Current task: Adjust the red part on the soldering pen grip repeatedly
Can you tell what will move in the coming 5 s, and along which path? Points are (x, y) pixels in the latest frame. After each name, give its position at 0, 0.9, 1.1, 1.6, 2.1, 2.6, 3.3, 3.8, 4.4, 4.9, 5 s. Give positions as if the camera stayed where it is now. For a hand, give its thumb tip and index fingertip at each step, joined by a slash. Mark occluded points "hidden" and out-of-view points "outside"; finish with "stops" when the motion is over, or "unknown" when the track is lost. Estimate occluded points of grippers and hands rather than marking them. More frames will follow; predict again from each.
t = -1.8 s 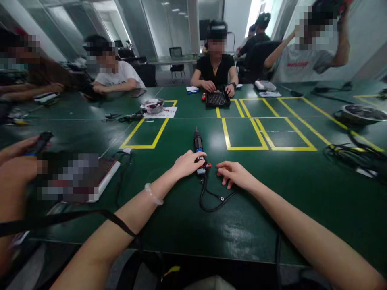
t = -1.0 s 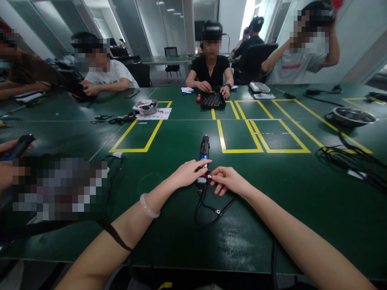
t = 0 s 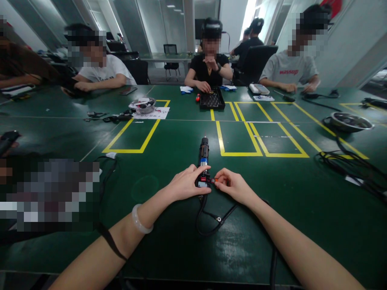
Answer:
black and blue corded soldering pen: (204, 162) (204, 162) (204, 161) (203, 161) (195, 156) (148, 144) (138, 142) (139, 143) (171, 153) (206, 165) (207, 166)
left hand: (210, 191)/(210, 167) (209, 190)/(209, 164) (211, 191)/(209, 164) (213, 188)/(208, 162) (201, 176)/(199, 159) (155, 156)/(150, 144) (146, 154)/(137, 142) (148, 153)/(139, 141) (178, 163)/(175, 153) (214, 185)/(211, 169) (216, 187)/(214, 170)
right hand: (215, 184)/(216, 181) (213, 184)/(213, 182) (213, 184)/(212, 181) (215, 183)/(208, 181) (220, 179)/(215, 176) (222, 176)/(217, 175) (222, 176)/(217, 176) (221, 176)/(216, 176) (223, 173)/(218, 173) (217, 183)/(215, 181) (214, 186)/(215, 184)

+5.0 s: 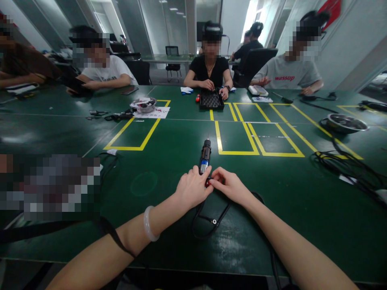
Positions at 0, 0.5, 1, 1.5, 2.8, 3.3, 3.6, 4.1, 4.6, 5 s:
black and blue corded soldering pen: (204, 163) (205, 164) (205, 164) (205, 164) (195, 159) (154, 144) (143, 141) (141, 140) (145, 141) (166, 150)
left hand: (213, 183)/(211, 167) (214, 194)/(212, 167) (215, 190)/(211, 168) (215, 190)/(211, 168) (200, 179)/(199, 162) (162, 155)/(158, 142) (152, 150)/(146, 139) (152, 149)/(142, 138) (149, 147)/(144, 140) (173, 158)/(171, 150)
right hand: (210, 182)/(212, 180) (213, 184)/(215, 184) (212, 184)/(215, 183) (211, 185)/(214, 186) (224, 170)/(221, 171) (222, 170)/(219, 172) (222, 170)/(219, 173) (221, 171)/(219, 173) (221, 171)/(219, 173) (223, 168)/(220, 171)

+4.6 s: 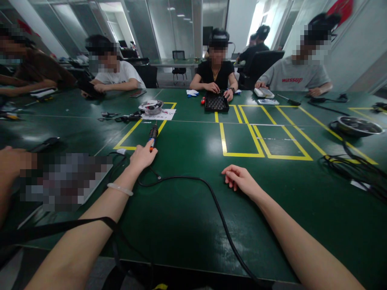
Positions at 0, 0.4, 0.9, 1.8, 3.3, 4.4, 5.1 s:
black and blue corded soldering pen: (152, 141) (172, 150) (201, 161) (207, 165) (208, 165) (207, 166) (193, 158)
left hand: (156, 148)/(151, 141) (178, 158)/(177, 151) (206, 178)/(207, 166) (216, 188)/(214, 168) (217, 195)/(213, 165) (216, 188)/(214, 169) (196, 177)/(198, 161)
right hand: (225, 172)/(223, 175) (227, 169)/(224, 172) (217, 178)/(216, 180) (211, 183)/(214, 183) (213, 188)/(218, 186) (217, 188)/(215, 182) (228, 171)/(226, 173)

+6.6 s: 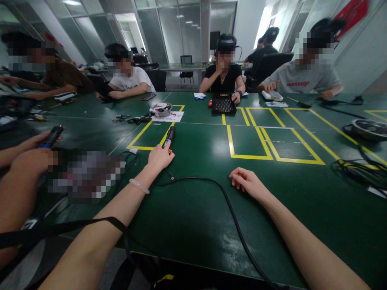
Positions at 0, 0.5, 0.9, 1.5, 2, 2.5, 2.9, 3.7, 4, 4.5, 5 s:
black and blue corded soldering pen: (168, 143) (199, 158) (217, 165) (219, 167) (219, 167) (219, 167) (219, 167) (218, 167) (218, 167) (214, 164) (177, 147)
left hand: (172, 151)/(169, 141) (203, 172)/(202, 157) (223, 185)/(222, 166) (228, 194)/(224, 169) (227, 194)/(224, 169) (227, 195)/(224, 169) (227, 195)/(224, 169) (227, 195)/(224, 169) (225, 189)/(224, 169) (216, 187)/(220, 167) (181, 160)/(180, 146)
right hand: (232, 175)/(230, 178) (232, 174)/(231, 177) (221, 185)/(220, 181) (223, 182)/(227, 187) (222, 189)/(226, 186) (224, 190)/(227, 189) (222, 190)/(228, 189) (223, 189)/(225, 187) (228, 190)/(223, 184) (235, 173)/(235, 174) (235, 173)/(234, 175)

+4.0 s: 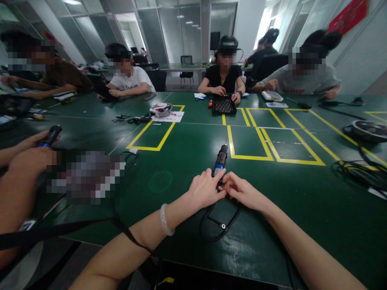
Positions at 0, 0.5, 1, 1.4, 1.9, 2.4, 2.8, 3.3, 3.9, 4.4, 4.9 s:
black and blue corded soldering pen: (219, 168) (215, 165) (177, 147) (164, 141) (164, 142) (187, 150) (214, 162) (220, 166) stops
left hand: (226, 190)/(225, 169) (217, 188)/(220, 168) (182, 160)/(180, 146) (168, 151)/(165, 141) (167, 148)/(161, 139) (189, 162)/(184, 149) (218, 181)/(215, 160) (225, 192)/(224, 167) (223, 192)/(223, 167) (224, 192)/(224, 167) (224, 189)/(224, 168)
right hand: (229, 191)/(224, 185) (236, 174)/(235, 175) (236, 174)/(235, 176) (234, 175)/(234, 177) (234, 176)/(232, 178) (236, 172)/(233, 172) (226, 182)/(223, 177) (223, 184)/(223, 185) (224, 188)/(225, 187) (224, 188)/(224, 187) (228, 189)/(224, 185)

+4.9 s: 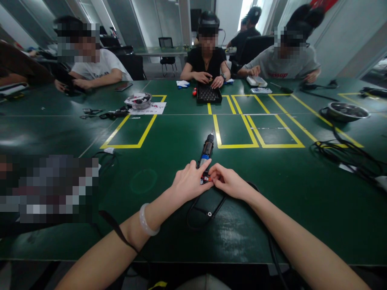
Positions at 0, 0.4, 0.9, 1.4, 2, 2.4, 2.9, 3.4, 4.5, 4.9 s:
black and blue corded soldering pen: (206, 158) (204, 158) (171, 145) (146, 138) (150, 140) (181, 152) (202, 162) stops
left hand: (211, 182)/(210, 160) (207, 180)/(209, 159) (176, 160)/(172, 144) (156, 149)/(148, 136) (157, 149)/(152, 138) (189, 167)/(186, 151) (214, 186)/(208, 161) (213, 189)/(208, 163) (212, 189)/(208, 163) (215, 187)/(209, 162)
right hand: (215, 182)/(210, 178) (219, 170)/(217, 170) (223, 166)/(221, 168) (222, 167)/(220, 168) (221, 167)/(219, 169) (218, 169)/(215, 170) (209, 181)/(208, 181) (209, 180)/(213, 180) (214, 187)/(212, 183) (219, 186)/(210, 182)

